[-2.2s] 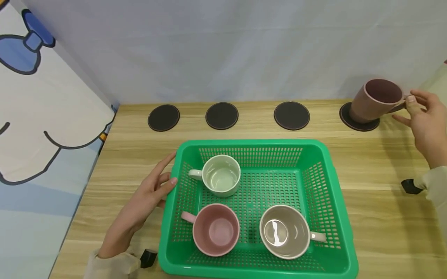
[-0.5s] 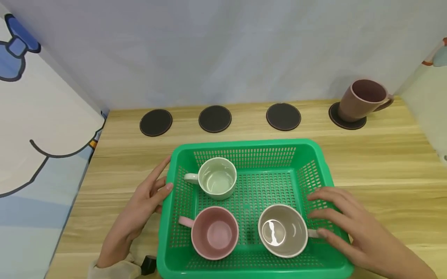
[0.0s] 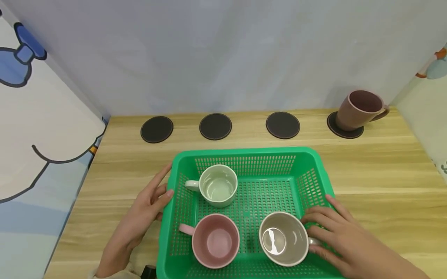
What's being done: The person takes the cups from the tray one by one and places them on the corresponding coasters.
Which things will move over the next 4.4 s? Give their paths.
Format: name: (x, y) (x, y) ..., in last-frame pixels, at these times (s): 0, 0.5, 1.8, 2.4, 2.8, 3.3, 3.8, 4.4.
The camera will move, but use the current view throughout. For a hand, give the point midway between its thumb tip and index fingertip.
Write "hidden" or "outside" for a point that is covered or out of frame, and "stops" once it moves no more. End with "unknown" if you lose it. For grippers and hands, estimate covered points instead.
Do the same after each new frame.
beige mug: (284, 239) (284, 239) (276, 234) (299, 205) (313, 178) (316, 147) (316, 132) (307, 115)
right hand: (294, 234) (292, 231) (291, 221) (315, 191) (327, 165) (330, 139) (329, 125) (319, 109)

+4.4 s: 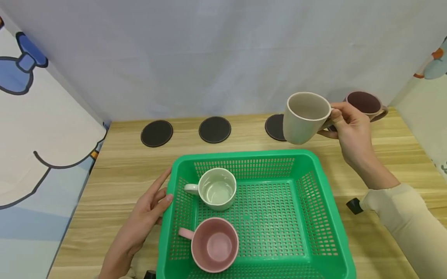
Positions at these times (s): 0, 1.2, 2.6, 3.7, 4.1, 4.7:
beige mug: (305, 117) (288, 112) stops
left hand: (172, 177) (172, 178) (172, 176) (172, 178) (171, 177) (186, 176)
right hand: (317, 111) (298, 107) (305, 120) (303, 153) (306, 157) (307, 160)

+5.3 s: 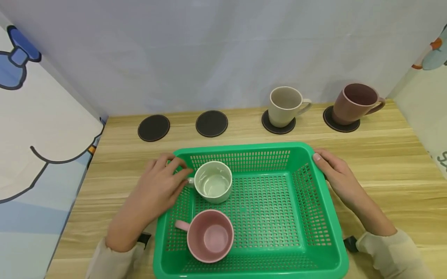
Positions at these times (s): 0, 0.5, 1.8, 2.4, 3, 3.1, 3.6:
light green mug: (213, 182) (213, 182) (223, 183) (221, 175) (201, 145) (195, 136) hidden
left hand: (189, 175) (192, 180) (206, 172) (198, 165) (174, 138) (170, 131) unknown

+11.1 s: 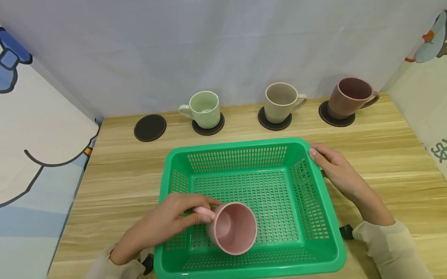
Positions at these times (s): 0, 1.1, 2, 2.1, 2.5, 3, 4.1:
pink mug: (233, 228) (178, 160) (142, 136) (137, 132) (130, 123) (129, 115) hidden
left hand: (214, 209) (152, 161) (119, 142) (116, 140) (109, 129) (111, 119) unknown

